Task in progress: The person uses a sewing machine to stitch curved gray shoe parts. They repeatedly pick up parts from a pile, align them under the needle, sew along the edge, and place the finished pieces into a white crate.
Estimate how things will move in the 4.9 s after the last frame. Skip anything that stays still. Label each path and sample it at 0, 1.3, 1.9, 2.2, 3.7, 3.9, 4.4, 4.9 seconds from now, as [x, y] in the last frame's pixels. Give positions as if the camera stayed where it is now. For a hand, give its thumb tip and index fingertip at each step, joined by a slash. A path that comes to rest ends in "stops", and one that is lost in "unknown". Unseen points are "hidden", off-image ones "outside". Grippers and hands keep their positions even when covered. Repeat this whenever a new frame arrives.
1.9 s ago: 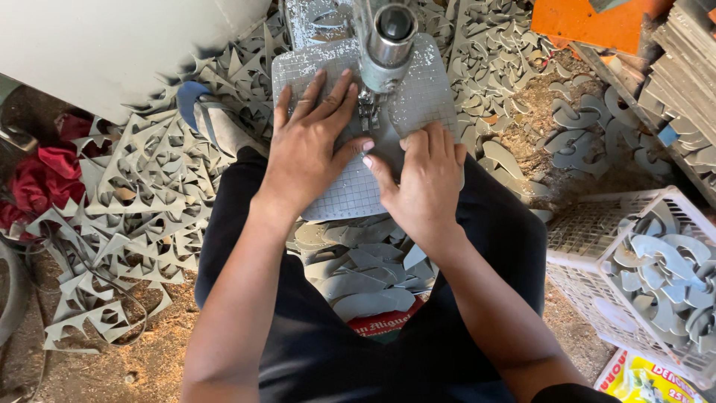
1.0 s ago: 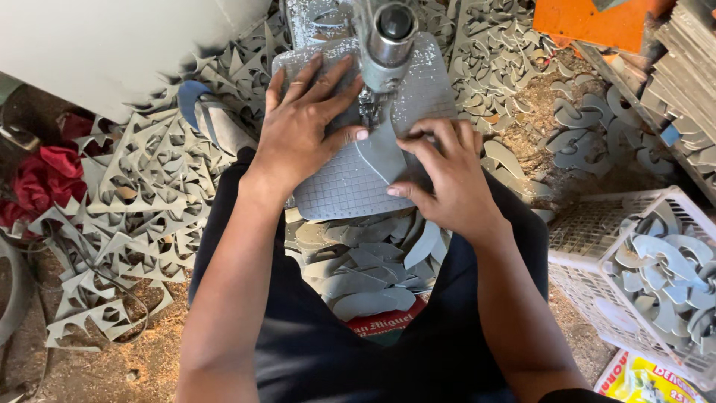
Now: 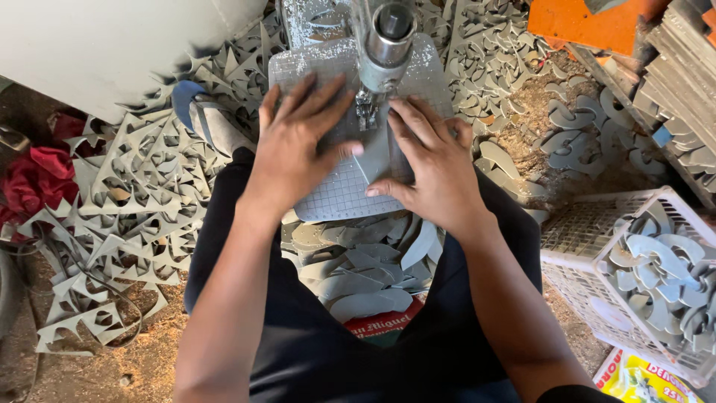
curved gray shoe part: [370, 148] [365, 142] [357, 134] [352, 125] [343, 104] [336, 89] [314, 57] [294, 90]
small gray offcut: hidden hidden hidden hidden [401, 119] [397, 119] [400, 114] [542, 49]
left hand: [363, 155]/[350, 91] [362, 157]/[338, 101] [362, 161]/[343, 106] [358, 153]/[340, 102] [348, 127]/[328, 94] [345, 113]/[324, 81] [305, 95]/[277, 87] [261, 133]/[250, 133]
right hand: [367, 197]/[395, 116] [397, 141]/[402, 99] [403, 149]/[398, 114] [403, 148]/[399, 112] [403, 157]/[400, 122] [399, 157]/[397, 121] [472, 100]/[504, 62] [533, 65]/[558, 63]

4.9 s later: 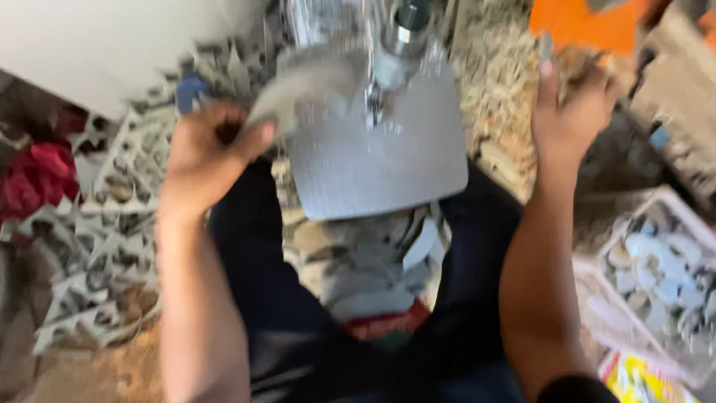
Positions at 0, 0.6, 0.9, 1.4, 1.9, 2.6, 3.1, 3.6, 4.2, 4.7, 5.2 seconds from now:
curved gray shoe part: [300, 87] [610, 138] hidden hidden hidden hidden hidden hidden hidden hidden hidden
curved gray shoe part: hidden hidden hidden hidden [420, 200] [435, 179] [429, 152] [398, 169] [389, 156] [389, 151] [389, 148]
left hand: [267, 130]/[256, 130] [353, 165]/[348, 152] [355, 157]/[347, 158] [353, 157]/[339, 158] [355, 149]/[356, 162] [372, 163]/[377, 159] [404, 202]/[393, 161] [367, 201]/[365, 153] [374, 181]/[349, 136] [373, 170]/[352, 128] [373, 167]/[352, 127]
right hand: [536, 65]/[561, 63] [633, 156]/[655, 149] [518, 198]/[514, 188] [382, 250]/[383, 245] [435, 192]/[430, 184] [475, 181]/[473, 167] [442, 180]/[438, 188] [410, 188]/[424, 158] [408, 189]/[416, 147] [407, 183]/[416, 141] [405, 179]/[420, 140]

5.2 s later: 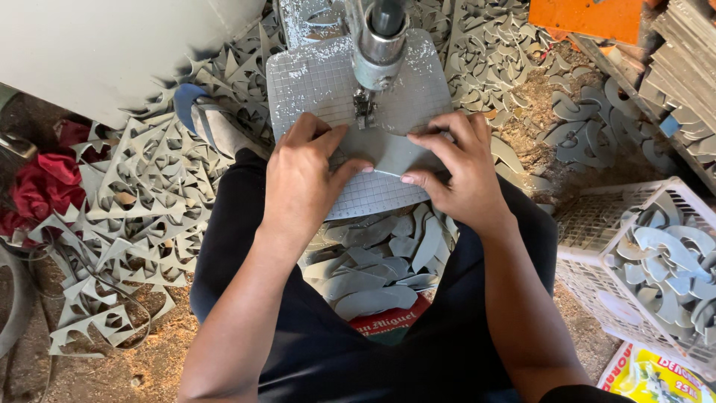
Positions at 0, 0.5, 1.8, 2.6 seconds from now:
curved gray shoe part: [383, 150] [382, 148] [376, 142] [375, 137]
left hand: [367, 170]/[344, 130] [363, 164]/[345, 124] [351, 151]/[341, 104] [347, 140]/[345, 94]
right hand: [401, 181]/[414, 141] [396, 177]/[415, 140] [383, 169]/[411, 140] [377, 166]/[406, 139]

